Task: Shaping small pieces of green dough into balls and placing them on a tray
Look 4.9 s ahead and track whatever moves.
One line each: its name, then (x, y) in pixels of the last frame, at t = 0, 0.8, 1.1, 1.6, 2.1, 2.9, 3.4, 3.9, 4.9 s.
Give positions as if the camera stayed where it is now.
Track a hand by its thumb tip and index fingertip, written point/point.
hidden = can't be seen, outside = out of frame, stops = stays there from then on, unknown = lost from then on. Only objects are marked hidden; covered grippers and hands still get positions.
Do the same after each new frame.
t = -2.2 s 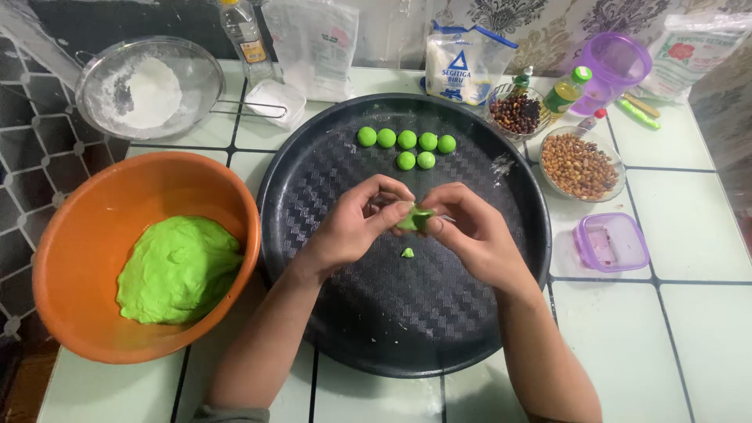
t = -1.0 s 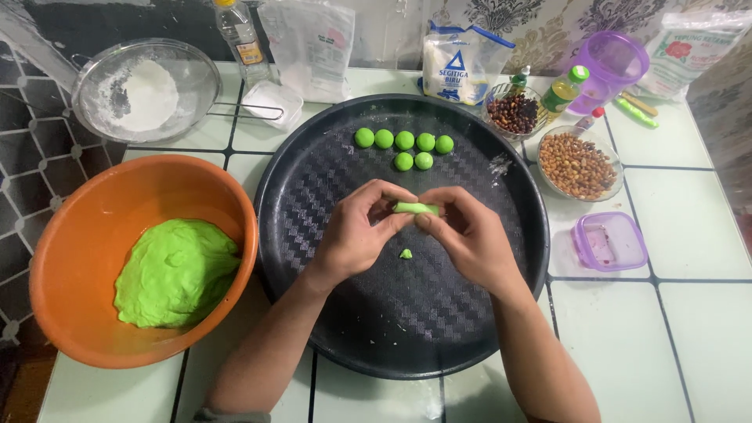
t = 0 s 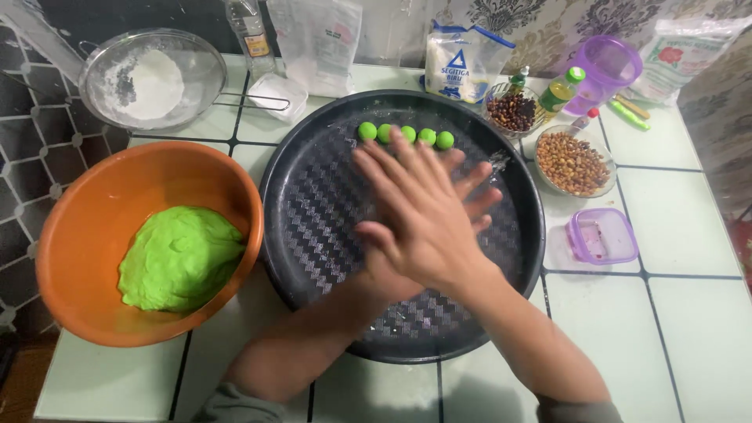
green dough piece: hidden hidden hidden (410, 201) (422, 193) (432, 201) (421, 200) (417, 203) (415, 203)
left hand: (351, 224)/(359, 150) (374, 220)/(383, 144) (383, 152)/(434, 149) (383, 164)/(430, 152) (414, 192)/(413, 189) (423, 200)/(423, 182) (423, 199)/(426, 184) (413, 193)/(418, 190) (414, 188)/(416, 188)
right hand: (377, 255)/(372, 198) (347, 258)/(355, 176) (365, 229)/(374, 167) (410, 215)/(418, 184) (415, 208)/(429, 176) (434, 202)/(432, 186) (431, 202)/(431, 195) (430, 208)/(433, 180) (429, 207)/(428, 194)

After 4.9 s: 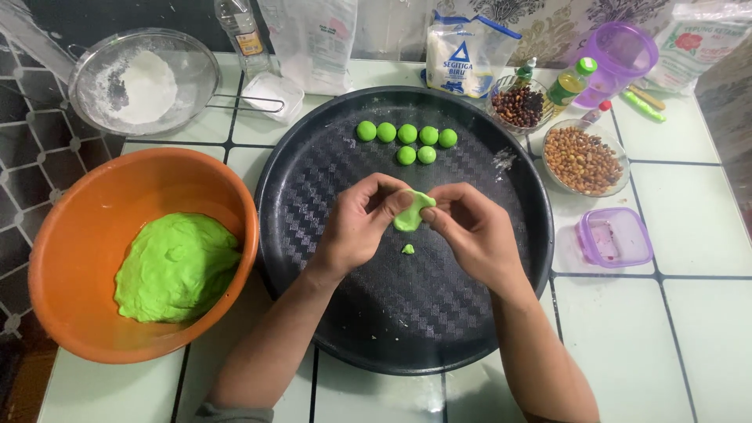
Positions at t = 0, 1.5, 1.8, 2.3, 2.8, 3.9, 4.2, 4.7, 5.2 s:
green dough piece: (412, 210) (415, 210) (429, 207) (411, 199) (393, 229) (413, 228) (402, 237) (373, 223) hidden
left hand: (411, 195)/(413, 195) (406, 191)/(413, 196) (423, 224)/(421, 199) (362, 164)/(412, 156) (367, 172)/(424, 172) (372, 154)/(456, 130) (370, 156)/(457, 139) (318, 152)/(394, 120) (365, 168)/(431, 138)
right hand: (427, 214)/(426, 200) (427, 212)/(425, 194) (452, 192)/(448, 176) (416, 212)/(420, 194) (389, 316)/(392, 245) (412, 305)/(417, 246) (394, 311)/(401, 234) (383, 299)/(378, 232) (360, 281)/(358, 198)

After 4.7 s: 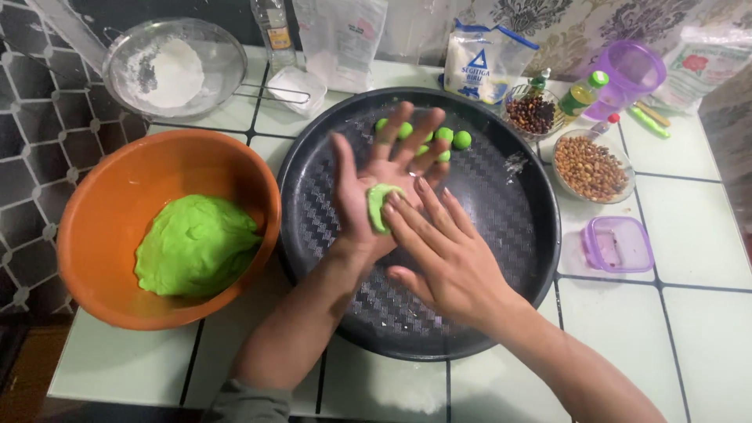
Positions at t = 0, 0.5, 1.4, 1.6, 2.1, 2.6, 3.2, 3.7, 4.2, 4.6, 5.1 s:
green dough piece: (381, 204) hidden hidden hidden hidden hidden hidden hidden hidden (391, 183) (412, 174)
tiny green dough scrap: (414, 236) (414, 236) (414, 236) (414, 236) (414, 236) (414, 236) (414, 236) (414, 236) (414, 236) (414, 236) (444, 210)
left hand: (332, 135)/(406, 107) (375, 154)/(439, 128) (354, 138)/(424, 119) (376, 161)/(406, 114) (376, 135)/(439, 121) (395, 159)/(459, 147) (412, 185)/(421, 137) (356, 147)/(419, 130) (400, 192)/(424, 192) (375, 149)/(414, 158) (407, 161)/(422, 151)
right hand: (386, 277)/(385, 213) (367, 257)/(368, 180) (359, 272)/(360, 182) (349, 274)/(361, 155) (375, 250)/(378, 152) (359, 243)/(368, 156) (355, 252)/(357, 182) (352, 282)/(343, 208) (422, 183)/(429, 115) (430, 229)/(427, 221) (453, 218)/(446, 205)

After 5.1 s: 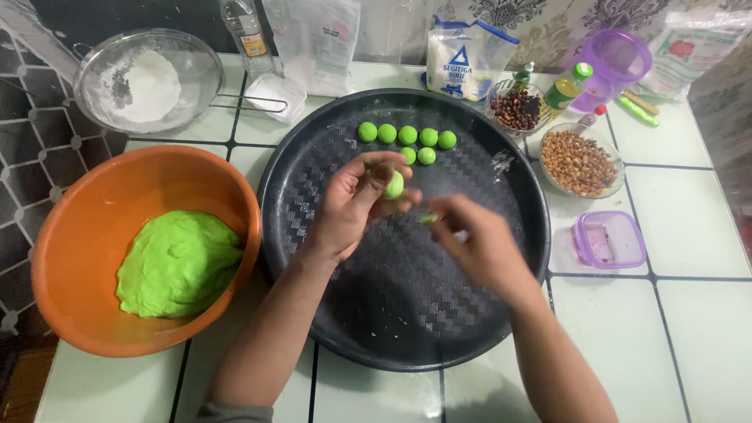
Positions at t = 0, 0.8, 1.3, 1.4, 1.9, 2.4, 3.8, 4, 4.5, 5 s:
green dough piece: (392, 184) (412, 185) (405, 200) (399, 220) (404, 265) (400, 267) (423, 196) (424, 202) (425, 200) (424, 194)
tiny green dough scrap: (428, 219) (439, 188) (422, 188) (420, 190) (430, 186) (398, 194) hidden hidden hidden hidden
left hand: (386, 171)/(402, 160) (419, 192)/(417, 188) (405, 169)/(428, 178) (406, 172)/(428, 173) (433, 199)/(433, 175) (400, 196)/(403, 185) (420, 201)/(423, 190) (421, 204)/(426, 190) (418, 191)/(420, 194) (432, 209)/(426, 185)
right hand: (438, 226)/(431, 213) (446, 190)/(444, 176) (433, 188)/(434, 180) (430, 191)/(432, 182) (441, 190)/(442, 178) (408, 278)/(411, 261) (425, 211)/(430, 184) (438, 202)/(432, 184) (435, 205)/(432, 175) (437, 195)/(431, 176)

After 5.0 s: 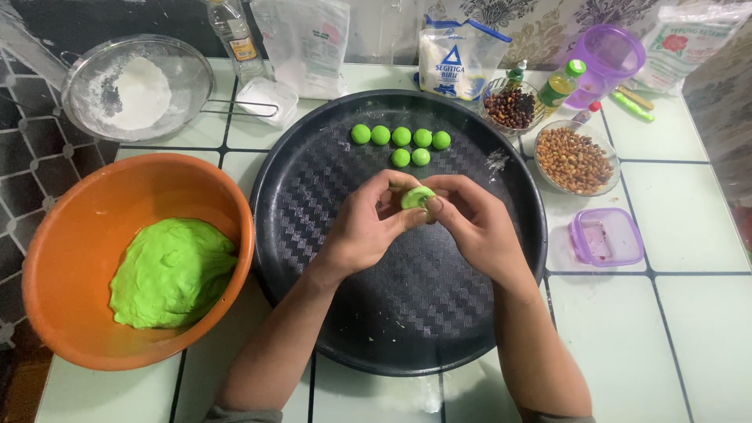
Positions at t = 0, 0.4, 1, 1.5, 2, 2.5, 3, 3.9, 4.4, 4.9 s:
left hand: (426, 214)/(419, 190) (412, 216)/(422, 180) (411, 191)/(415, 165) (423, 216)/(423, 161) (414, 202)/(412, 167) (415, 196)/(415, 190) (417, 204)/(421, 190) (410, 189)/(412, 184) (415, 202)/(412, 191) (410, 194)/(422, 195)
right hand: (430, 200)/(424, 181) (439, 197)/(430, 187) (423, 208)/(417, 184) (430, 199)/(426, 178) (430, 207)/(430, 173) (424, 210)/(422, 182) (438, 195)/(429, 189) (418, 219)/(411, 192) (424, 209)/(432, 165) (441, 196)/(437, 191)

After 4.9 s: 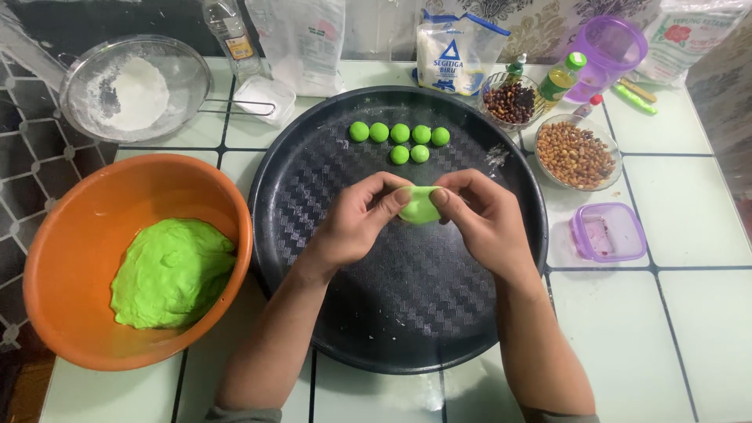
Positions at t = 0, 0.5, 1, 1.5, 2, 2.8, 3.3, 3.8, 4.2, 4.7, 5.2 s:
green dough piece: (419, 204) (423, 199) (405, 177) (414, 190) (423, 195) (412, 203) (425, 205) (419, 196) (412, 197) (407, 199) (411, 192)
left hand: (407, 192)/(419, 192) (412, 206)/(415, 188) (400, 179)/(411, 169) (391, 180)/(403, 182) (408, 200)/(413, 178) (393, 186)/(398, 191) (415, 209)/(416, 194) (410, 208)/(418, 177) (398, 194)/(406, 179) (402, 194)/(408, 182) (390, 187)/(403, 163)
right hand: (438, 193)/(434, 188) (444, 189)/(435, 179) (408, 218)/(397, 204) (437, 196)/(433, 184) (442, 193)/(438, 178) (425, 214)/(418, 195) (446, 180)/(440, 177) (440, 187)/(432, 170) (432, 195)/(426, 173) (419, 201)/(423, 169) (436, 197)/(431, 181)

